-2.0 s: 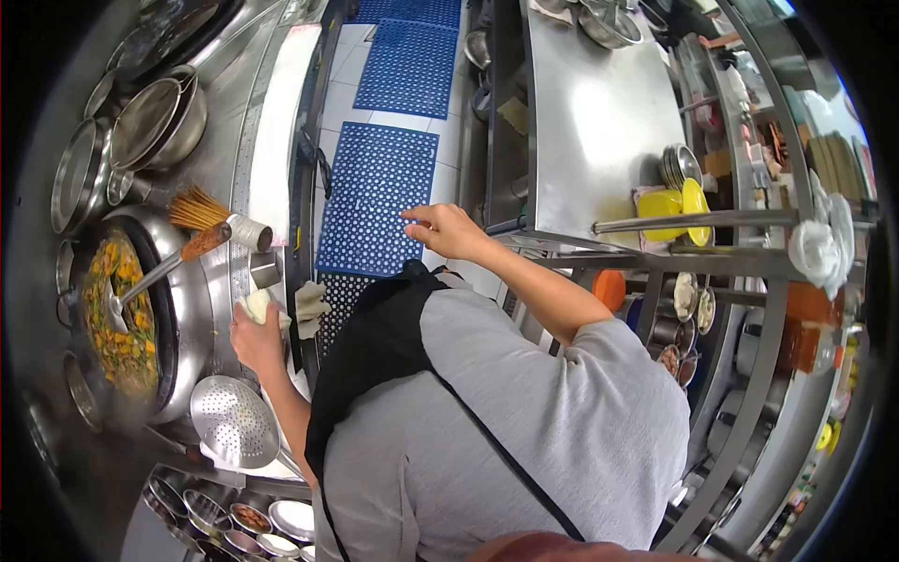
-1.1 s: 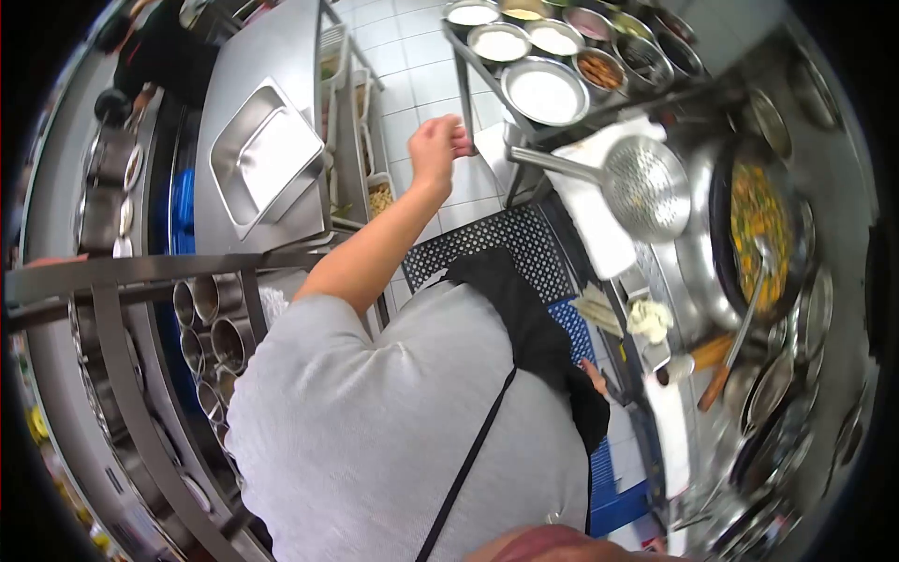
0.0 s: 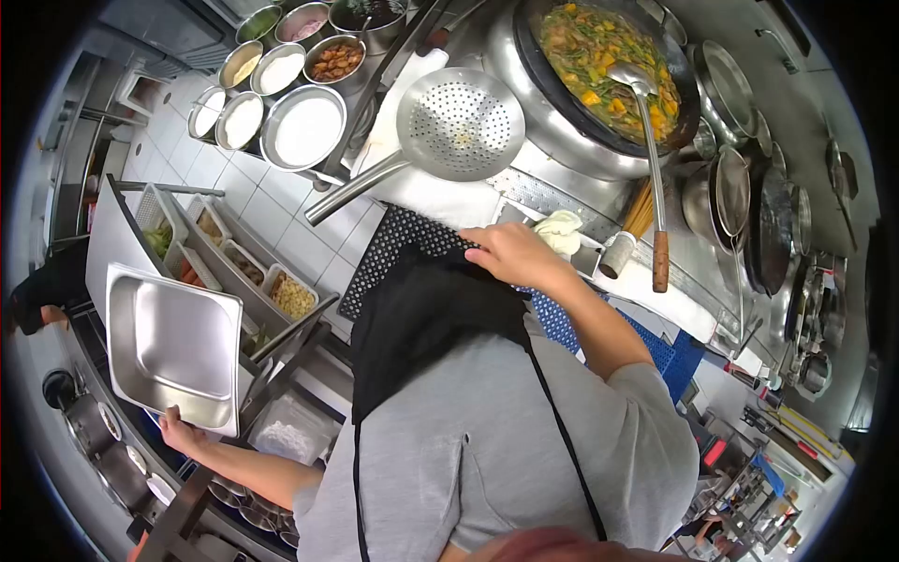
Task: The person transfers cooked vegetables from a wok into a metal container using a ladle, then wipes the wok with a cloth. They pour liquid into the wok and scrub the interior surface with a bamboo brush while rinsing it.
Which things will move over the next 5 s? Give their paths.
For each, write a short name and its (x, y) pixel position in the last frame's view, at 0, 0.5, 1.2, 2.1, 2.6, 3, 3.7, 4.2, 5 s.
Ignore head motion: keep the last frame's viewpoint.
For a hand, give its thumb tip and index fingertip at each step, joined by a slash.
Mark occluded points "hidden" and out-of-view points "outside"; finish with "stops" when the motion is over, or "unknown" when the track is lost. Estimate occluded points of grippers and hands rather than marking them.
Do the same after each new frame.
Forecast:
square stainless steel pan: (174, 348) (417, 148) (459, 128) (462, 140) (456, 142) (456, 140) (464, 140) (465, 142) (457, 145)
steel ladle with wooden handle: (655, 171) (655, 171) (655, 171) (674, 154) (695, 138) (658, 136) (733, 199) (701, 216) (705, 214)
left hand: (171, 407)/(174, 411) (325, 175)/(327, 177) (383, 117)/(368, 126) (390, 143)/(387, 158) (387, 152)/(386, 173) (387, 153)/(387, 169) (413, 179)/(414, 187) (418, 181)/(416, 190) (402, 181)/(405, 186)
right hand: (472, 254)/(468, 237) (532, 287)/(528, 267) (521, 325)/(524, 309) (674, 200)/(686, 180) (689, 144)/(685, 147) (657, 118)/(641, 113) (737, 169)/(721, 158) (703, 193)/(689, 183) (701, 189)/(686, 181)

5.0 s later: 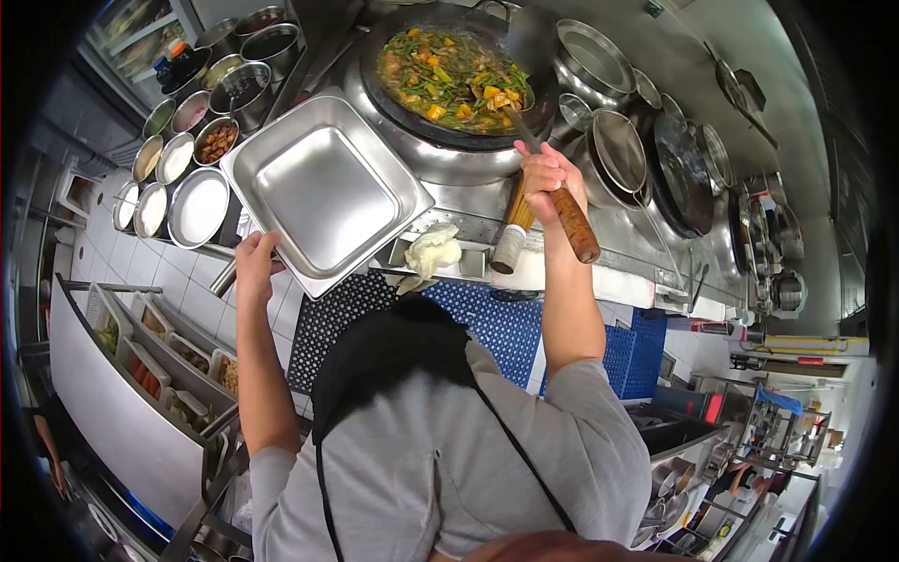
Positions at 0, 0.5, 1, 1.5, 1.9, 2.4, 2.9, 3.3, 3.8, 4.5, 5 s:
square stainless steel pan: (326, 192) (327, 189) (330, 190) (342, 180) (342, 177) (336, 180) (332, 185) stops
steel ladle with wooden handle: (538, 157) (537, 152) (535, 136) (542, 141) stops
green bean piece: hidden hidden hidden hidden hidden hidden hidden (484, 91) (543, 92) hidden hidden
left hand: (275, 233)/(280, 237) (280, 232)/(285, 236) (281, 234)/(285, 234) (286, 243)/(284, 254) (287, 240)/(286, 252) (282, 239)/(281, 254) (283, 242)/(281, 256) (283, 239)/(279, 256) (283, 241)/(285, 246) stops
right hand: (548, 144)/(526, 142) (544, 133)/(517, 130) (533, 162)/(546, 136) (543, 168)/(553, 143) (536, 168)/(549, 145) (514, 113)/(518, 108) (463, 93)/(470, 89) (482, 79)/(488, 76) (571, 100)/(563, 98) (680, 311)/(638, 252) (498, 242)/(489, 243)

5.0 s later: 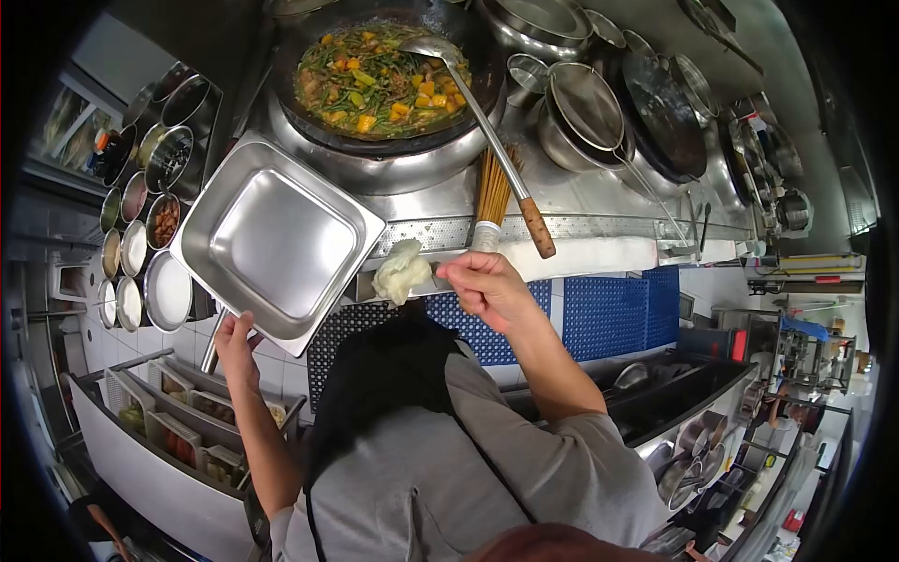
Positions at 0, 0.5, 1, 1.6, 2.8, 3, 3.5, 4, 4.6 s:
pale beige cloth: hidden hidden (582, 433) (582, 433) (472, 323) (450, 316) (418, 330) (434, 352) (438, 322)
left hand: (245, 312)/(248, 311) (245, 311)/(246, 313) (225, 300)/(208, 298) (481, 329)/(484, 319) (503, 336)/(505, 341) (459, 324)/(465, 330) (438, 351)/(442, 339) (455, 367)/(462, 365) (444, 325)/(453, 333)
right hand: (453, 269)/(445, 271) (456, 262)/(455, 257) (512, 328)/(512, 327) (541, 379)/(543, 384) (493, 351)/(497, 349) (469, 361)/(477, 347) (446, 376)/(457, 376) (458, 385)/(454, 393) (431, 390)/(448, 371)

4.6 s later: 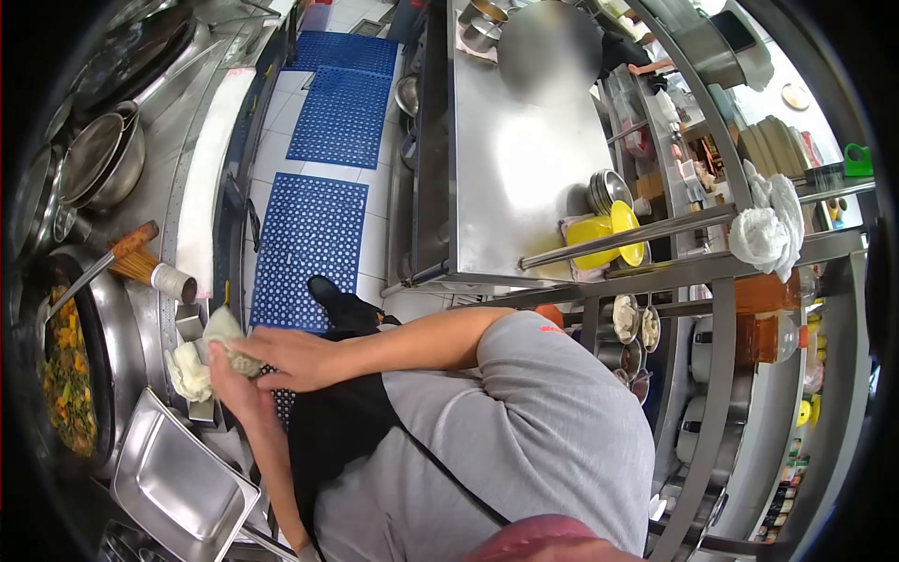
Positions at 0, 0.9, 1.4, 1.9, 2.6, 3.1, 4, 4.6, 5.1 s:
steel ladle with wooden handle: (91, 273) (91, 273) (91, 273) (91, 273) (81, 287) (52, 322) (66, 357) (61, 282) (76, 284)
pale beige cloth: (230, 341) (298, 251) (446, 166) hidden hidden hidden hidden hidden hidden
left hand: (216, 344)/(230, 331) (286, 312)/(256, 279) (286, 305)/(275, 287) (253, 278)/(239, 271) (240, 530)/(239, 543) (230, 526)/(232, 538) stops
right hand: (263, 374)/(241, 355) (302, 231)/(301, 222) (429, 151)/(431, 164) (300, 225)/(301, 225) (100, 276)/(89, 255) (56, 328)/(49, 322) (75, 338)/(58, 344) (84, 269)/(67, 260) (83, 260)/(74, 258)

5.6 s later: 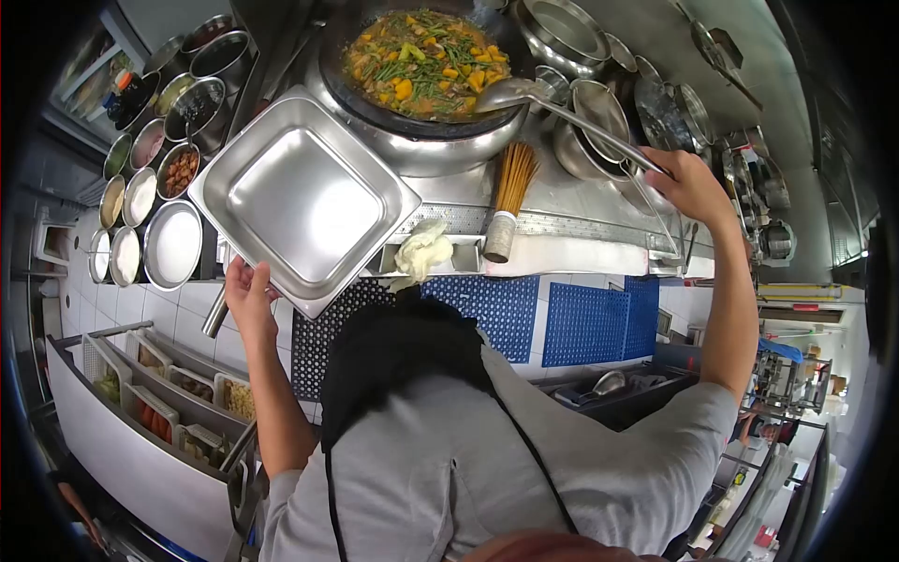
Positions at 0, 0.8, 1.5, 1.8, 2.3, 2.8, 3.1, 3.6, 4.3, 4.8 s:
steel ladle with wooden handle: (604, 135) (495, 106) (513, 88) (526, 68) (487, 113) (532, 88) (527, 121) (513, 125) (396, 219) (419, 213)
left hand: (261, 262)/(245, 252) (262, 261)/(247, 252) (262, 261)/(248, 252) (260, 262)/(247, 255) (258, 258)/(257, 259) (265, 257)/(272, 260) stops
right hand: (651, 175)/(644, 148) (497, 112)/(493, 113) (518, 116)/(527, 86) (531, 84)/(538, 67) (501, 97)/(479, 100) (552, 68)/(525, 73) (537, 106)/(511, 110) (551, 150)/(494, 137) (430, 288)/(419, 238) (451, 257)/(417, 226)

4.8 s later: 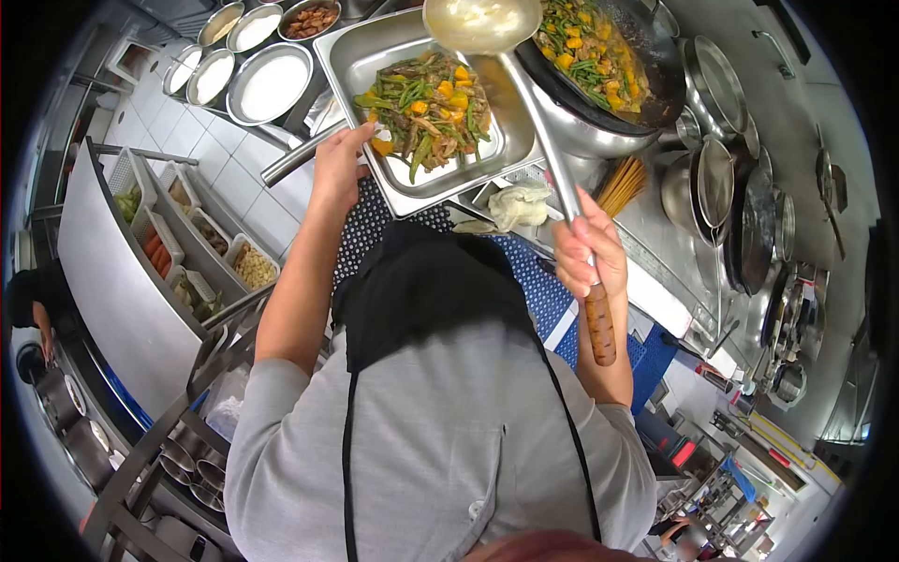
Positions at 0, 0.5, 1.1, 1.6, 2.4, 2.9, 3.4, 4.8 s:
steel ladle with wooden handle: (555, 166) (650, 154) (653, 70) (686, 112) (699, 124) (712, 143) (674, 162) (513, 186)
left hand: (369, 126)/(373, 135) (372, 134)/(377, 127) (355, 120)/(369, 125) (350, 121)/(363, 122) (376, 128)/(376, 124) (375, 133)/(376, 126) (379, 136)/(380, 131) (378, 142)/(377, 139)
right hand: (581, 219)/(554, 175) (644, 217)/(658, 176) (657, 96)/(663, 69) (682, 124)/(691, 112) (712, 132)/(695, 114) (725, 154)/(709, 132) (687, 157)/(663, 134) (532, 259)/(536, 205)

